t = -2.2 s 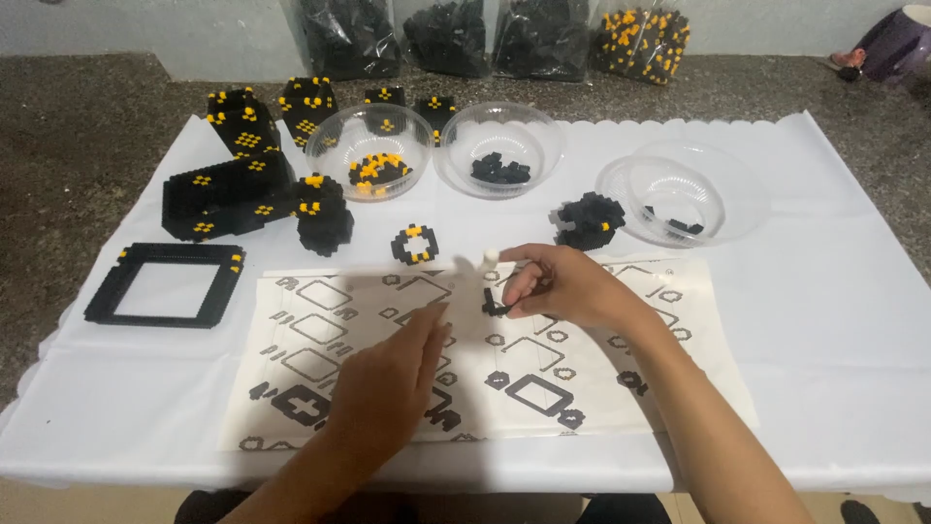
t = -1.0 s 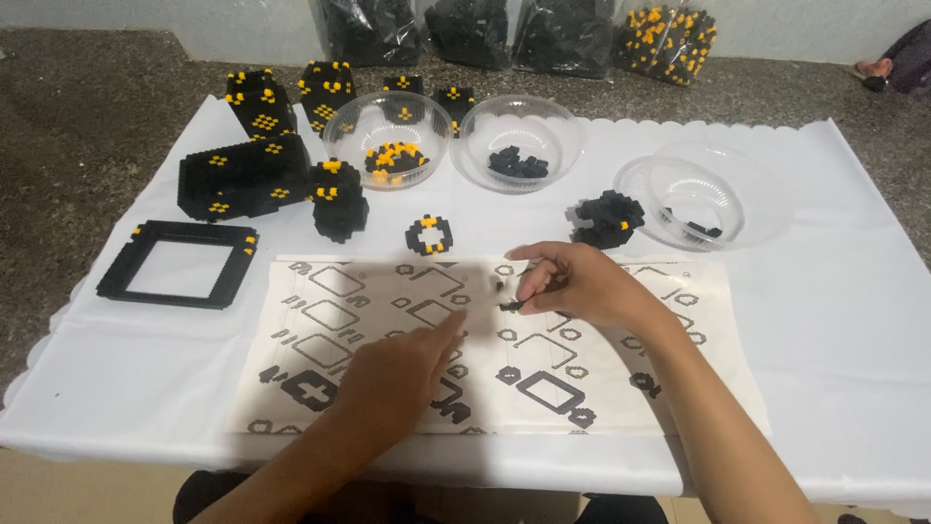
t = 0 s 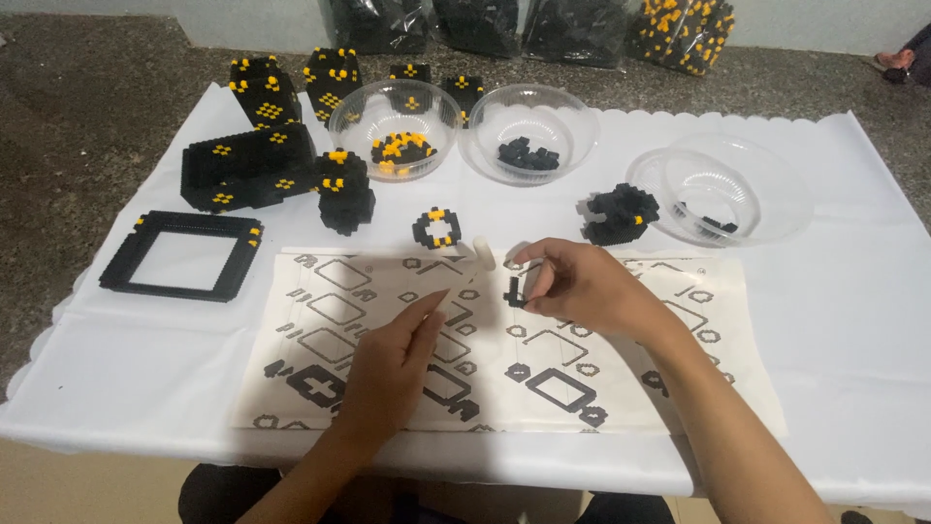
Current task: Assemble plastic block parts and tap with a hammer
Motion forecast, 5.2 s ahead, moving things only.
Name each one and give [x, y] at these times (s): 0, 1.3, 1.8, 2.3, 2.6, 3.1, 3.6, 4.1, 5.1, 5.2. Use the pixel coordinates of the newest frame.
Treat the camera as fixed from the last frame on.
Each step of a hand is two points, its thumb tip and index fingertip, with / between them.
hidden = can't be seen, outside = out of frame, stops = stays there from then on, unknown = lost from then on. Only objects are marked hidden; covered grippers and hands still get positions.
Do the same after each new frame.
small white plastic hammer: [465, 274] [467, 279] [492, 280] [473, 263] [473, 265] [496, 291] [499, 294] [501, 290] [464, 283] [448, 280]
left hand: [437, 320]/[447, 291] [439, 326]/[447, 286] [458, 331]/[466, 293] [435, 308]/[443, 281] [438, 312]/[444, 281] [459, 341]/[467, 302] [465, 351]/[474, 305] [462, 346]/[473, 302] [422, 334]/[444, 287] [394, 321]/[419, 284]
right hand: [529, 307]/[512, 268] [530, 288]/[507, 268] [524, 296]/[510, 282] [529, 295]/[511, 250] [529, 315]/[509, 282] [532, 309]/[528, 291] [534, 309]/[529, 296] [536, 310]/[526, 282] [534, 307]/[517, 277] [538, 308]/[515, 274]

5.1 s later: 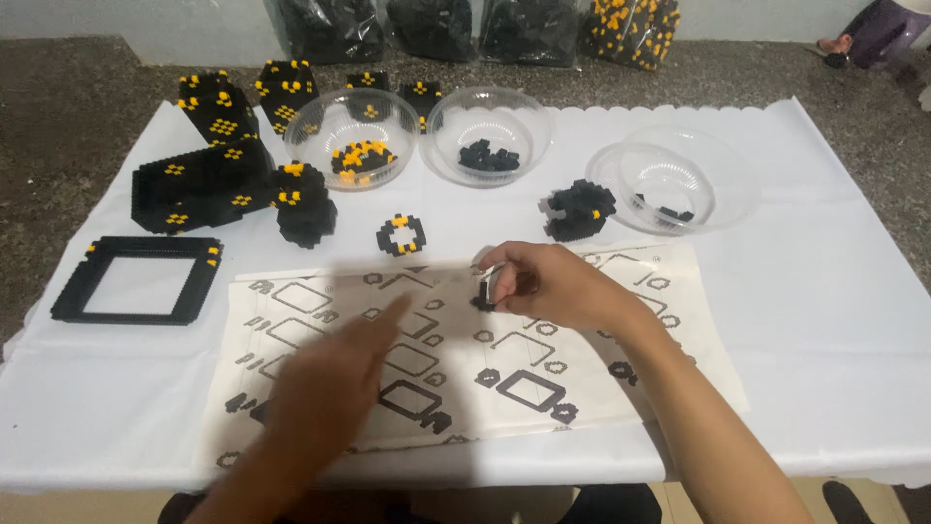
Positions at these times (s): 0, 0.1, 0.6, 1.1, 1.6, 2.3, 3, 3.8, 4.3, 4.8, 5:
small black L-shaped block assembly: [483, 298] [483, 296] [479, 274] [493, 228] [492, 218] [492, 226] [493, 222] [491, 230] stops
left hand: [386, 343]/[405, 294] [358, 331]/[380, 293] [433, 265]/[438, 247] [487, 234]/[488, 207] [478, 232]/[476, 204] [485, 239]/[479, 206] [484, 233]/[483, 209] [481, 246]/[480, 209] stops
right hand: [497, 307]/[479, 278] [501, 308]/[476, 276] [489, 292]/[474, 257] [501, 254]/[505, 201] [504, 239]/[507, 196] [499, 253]/[498, 208] [494, 249]/[499, 209] [501, 257]/[496, 219] [500, 262]/[494, 213] stops

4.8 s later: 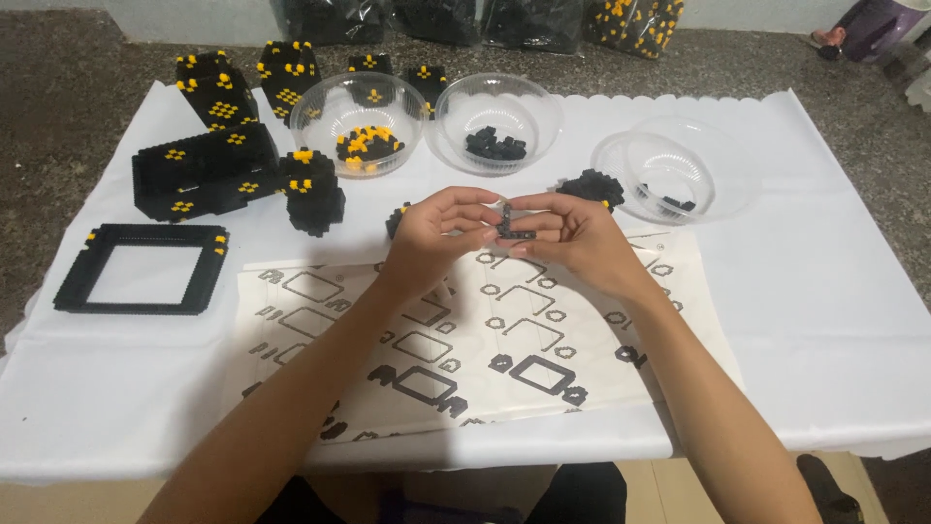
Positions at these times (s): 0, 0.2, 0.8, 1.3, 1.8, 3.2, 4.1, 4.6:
small black L-shaped block assembly: [511, 229] [510, 228] [511, 229] [503, 239] [508, 241] [497, 265] [514, 223] [511, 224]
left hand: [494, 234]/[493, 200] [493, 232]/[492, 199] [492, 234]/[494, 201] [500, 232]/[495, 214] [499, 226]/[499, 217] [479, 257]/[490, 247] [497, 213]/[504, 209] [493, 210]/[500, 205]
right hand: [520, 258]/[509, 205] [519, 258]/[507, 206] [512, 253]/[504, 205] [503, 262]/[498, 206] [492, 258]/[493, 201] [514, 236]/[514, 227] [512, 238]/[515, 206] [507, 238]/[514, 203]

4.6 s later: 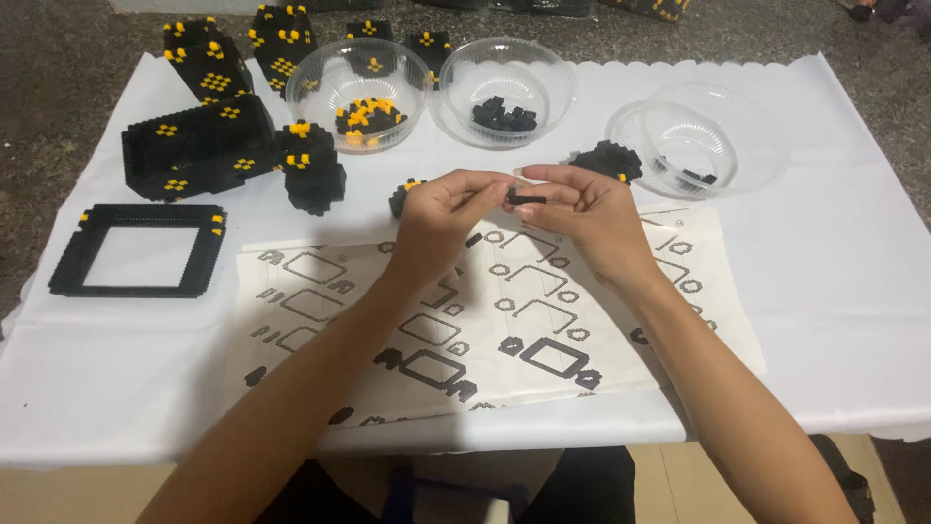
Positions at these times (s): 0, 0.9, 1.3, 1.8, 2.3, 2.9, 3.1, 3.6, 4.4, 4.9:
left hand: [503, 183]/[510, 178] [502, 183]/[509, 185] [503, 183]/[510, 186] [503, 186]/[510, 189] [504, 186]/[511, 188] [505, 188]/[510, 189] [506, 186]/[510, 189] [502, 191]/[507, 193] [475, 221]/[483, 200] [505, 196]/[509, 184]
right hand: [518, 213]/[525, 176] [525, 213]/[524, 178] [523, 213]/[524, 176] [522, 213]/[524, 177] [520, 213]/[522, 176] [524, 213]/[522, 175] [522, 213]/[522, 176] [522, 215]/[522, 179] [522, 219]/[515, 186] [524, 219]/[517, 196]

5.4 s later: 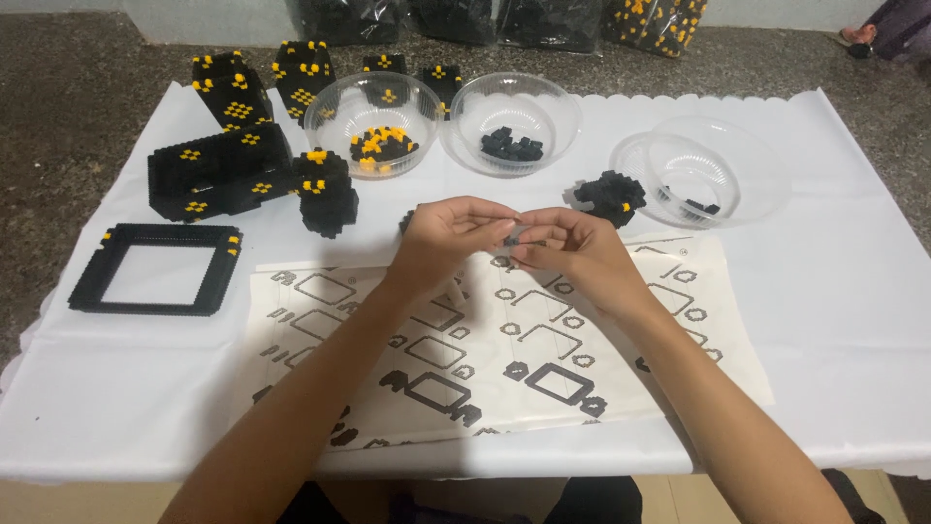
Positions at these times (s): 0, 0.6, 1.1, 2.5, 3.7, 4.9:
small white plastic hammer: [455, 295] [455, 295] [455, 295] [455, 295] [442, 239] [489, 265]
small black L-shaped block assembly: [514, 240] [514, 242] [515, 242] [500, 254] [504, 281] [499, 280]
left hand: [513, 226]/[512, 217] [511, 229]/[510, 219] [514, 230]/[513, 222] [500, 226]/[499, 221] [436, 258]/[447, 240] [467, 271]/[478, 258]
right hand: [516, 254]/[515, 224] [516, 257]/[516, 225] [514, 259]/[513, 227] [512, 272]/[507, 238] [522, 296]/[502, 266] [512, 296]/[496, 250]

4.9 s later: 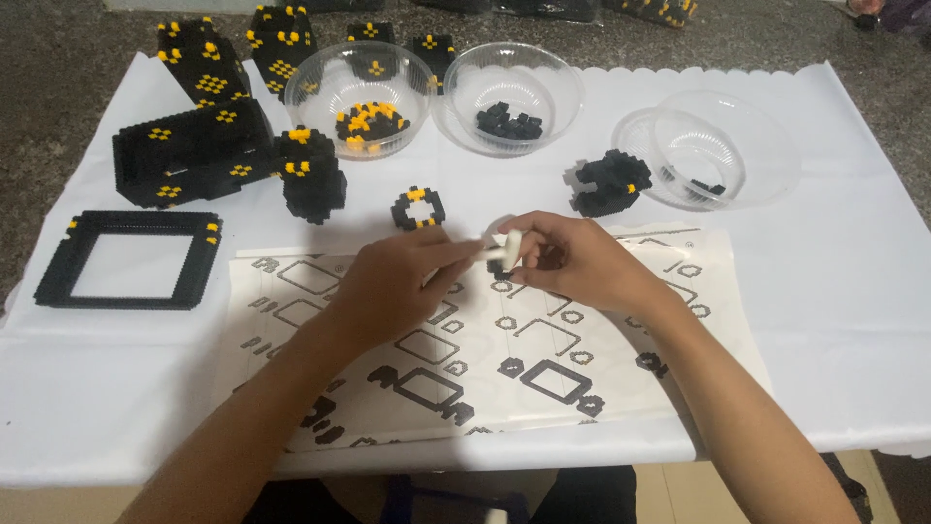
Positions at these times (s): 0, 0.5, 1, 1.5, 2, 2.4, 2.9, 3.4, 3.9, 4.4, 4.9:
small white plastic hammer: [490, 255] [485, 258] [480, 247] [486, 242] [491, 267] [489, 267] [493, 256] [487, 260] [469, 227] [484, 230] [468, 223]
left hand: [465, 260]/[477, 246] [459, 265]/[471, 253] [455, 255]/[472, 243] [459, 250]/[476, 235] [461, 275]/[475, 264] [461, 273]/[475, 264] [465, 265]/[484, 251] [462, 267]/[477, 251] [445, 241]/[454, 223] [477, 254]/[482, 238] [485, 276]/[483, 266]
right hand: [513, 285]/[495, 236] [514, 284]/[495, 240] [514, 284]/[496, 252] [515, 287]/[498, 251] [517, 283]/[499, 242] [517, 284]/[499, 241] [521, 285]/[503, 240] [518, 283]/[499, 248] [523, 284]/[499, 241] [510, 282]/[499, 258] [504, 302]/[498, 286]

